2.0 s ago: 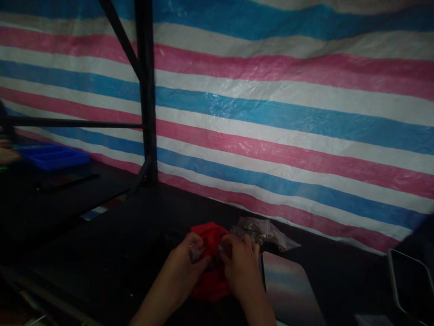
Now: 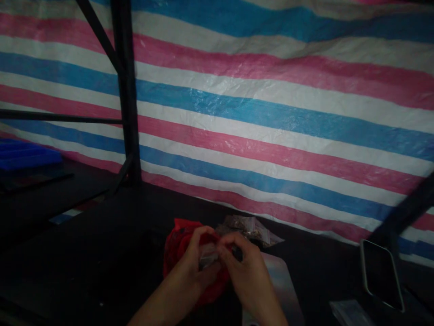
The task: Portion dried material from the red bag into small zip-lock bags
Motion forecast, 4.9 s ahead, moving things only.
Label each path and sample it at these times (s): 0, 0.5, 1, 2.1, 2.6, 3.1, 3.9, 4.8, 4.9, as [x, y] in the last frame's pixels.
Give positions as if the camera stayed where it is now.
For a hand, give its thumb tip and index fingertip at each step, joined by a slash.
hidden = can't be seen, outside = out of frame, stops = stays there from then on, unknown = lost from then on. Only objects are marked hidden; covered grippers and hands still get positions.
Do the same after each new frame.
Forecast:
small zip-lock bag: [209, 256] [270, 282] [270, 282] [266, 277] [236, 255] [237, 254] [238, 250] hidden hidden
left hand: [223, 261]/[218, 235] [240, 254]/[236, 239] [213, 238]/[207, 228] [210, 238]/[203, 227] [241, 242]/[240, 245] [240, 242]/[243, 246] [233, 244]/[237, 249] unknown
right hand: [220, 243]/[216, 243] [293, 250]/[287, 249] [314, 247]/[303, 245] [273, 254]/[273, 261] [247, 238]/[250, 233] [246, 235]/[246, 230] [235, 240]/[238, 231] [301, 248]/[295, 243] [317, 262]/[309, 255]

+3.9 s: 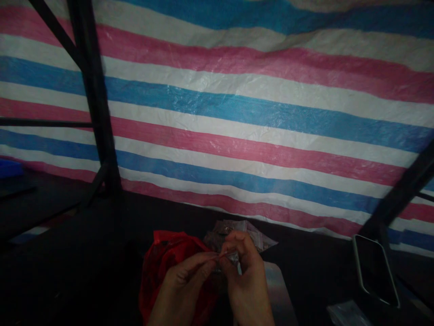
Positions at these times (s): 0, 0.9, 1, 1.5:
right hand: [220, 252]/[224, 241] [294, 251]/[287, 246] [310, 265]/[303, 258] [329, 294]/[323, 285]

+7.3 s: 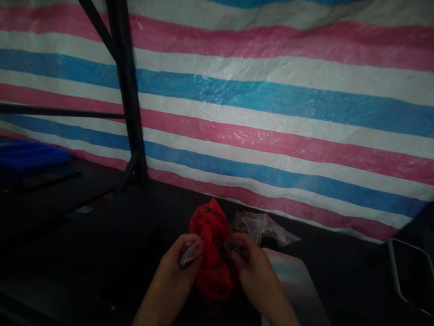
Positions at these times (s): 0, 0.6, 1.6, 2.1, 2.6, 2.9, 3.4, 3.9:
red plastic bag: [211, 248] [207, 239] [207, 239] [207, 239] [207, 239] [210, 264] [205, 266] [213, 266]
small zip-lock bag: [191, 253] [197, 258] [196, 257] [188, 270] [191, 255] [194, 253] [184, 249] [193, 256]
small clear plastic scoop cup: [233, 248] [211, 253] [209, 245] [232, 253] [225, 254] [226, 255] [222, 258] [223, 247]
left hand: [205, 249]/[202, 248] [198, 257]/[206, 244] [212, 249]/[211, 247] [196, 230]/[199, 237] [206, 249]/[199, 258] [208, 251]/[204, 257] [204, 246]/[197, 250] [210, 246]/[206, 253]
right hand: [232, 255]/[225, 242] [209, 267]/[197, 247] [225, 250]/[201, 234] [239, 262]/[226, 244] [238, 262]/[220, 251] [238, 264]/[223, 250] [230, 268]/[215, 257] [228, 263]/[222, 242]

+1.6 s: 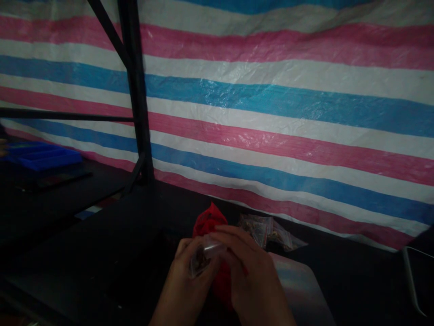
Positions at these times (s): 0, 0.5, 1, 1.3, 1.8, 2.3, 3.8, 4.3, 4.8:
red plastic bag: [213, 244] [213, 244] [213, 244] [216, 266] [211, 269] [218, 269] [220, 269] [227, 268] [233, 279]
small zip-lock bag: [201, 259] [194, 272] [196, 257] [199, 255] [189, 250] [198, 258] [200, 265] [233, 304] [216, 295]
small clear plastic scoop cup: [214, 247] [237, 256] [230, 257] [231, 258] [227, 261] [228, 249] [244, 220] [233, 202] [252, 270]
left hand: [218, 252]/[216, 250] [201, 232]/[204, 239] [211, 251]/[204, 260] [213, 253]/[209, 260] [209, 249]/[202, 252] [215, 248]/[211, 255] [202, 271]/[210, 264] [221, 294]/[224, 277] [205, 284]/[212, 273]
right hand: [231, 253]/[207, 236] [245, 266]/[231, 247] [244, 266]/[225, 254] [243, 268]/[228, 253] [235, 272]/[220, 260] [233, 266]/[227, 245] [250, 223]/[245, 208] [235, 202]/[227, 192] [268, 281]/[242, 269]

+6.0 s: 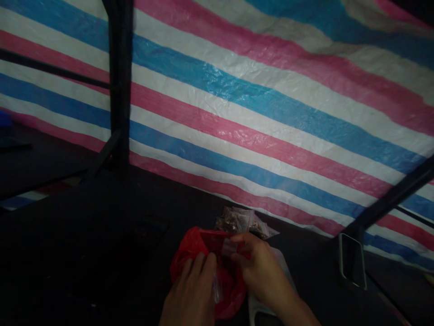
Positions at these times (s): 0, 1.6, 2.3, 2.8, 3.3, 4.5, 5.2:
red plastic bag: [209, 267] [214, 270] [208, 266] [212, 266] [212, 259] [214, 260] [199, 247]
small zip-lock bag: [216, 288] hidden hidden [212, 278] [203, 265] [187, 257] [200, 263]
small clear plastic scoop cup: [230, 247] [236, 232] [233, 239] [232, 245] [231, 250] [218, 258] [209, 253]
right hand: [241, 255]/[227, 243] [253, 242]/[223, 224] [247, 245]/[221, 232] [239, 262]/[225, 255] [246, 258]/[230, 251] [230, 273]/[212, 257] [225, 269]/[194, 252]

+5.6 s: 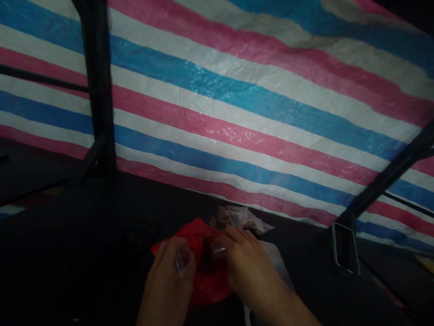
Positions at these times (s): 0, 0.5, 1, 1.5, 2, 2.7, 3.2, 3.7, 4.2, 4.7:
small zip-lock bag: [183, 261] [181, 258] [178, 261] [175, 263] [183, 264] [192, 263] [187, 272] [184, 279] [180, 272] [180, 285]
small clear plastic scoop cup: [218, 249] [212, 250] [207, 250] [207, 266] [208, 260] [196, 254] [220, 264] [211, 281] [219, 266] [210, 275]
left hand: [190, 253]/[190, 253] [189, 256]/[190, 255] [181, 257]/[184, 260] [183, 259]/[184, 256] [189, 255]/[191, 260] [198, 252]/[200, 250] [196, 263]/[190, 260] [190, 279]/[187, 264] [191, 260]/[180, 254] [194, 282]/[180, 270]
right hand: [232, 254]/[212, 246] [205, 235]/[202, 236] [223, 244]/[203, 249] [220, 277]/[198, 267] [217, 281]/[203, 259] [215, 259]/[182, 247] [237, 274]/[213, 262] [227, 286]/[210, 276] [229, 287]/[214, 266] [224, 291]/[209, 273]

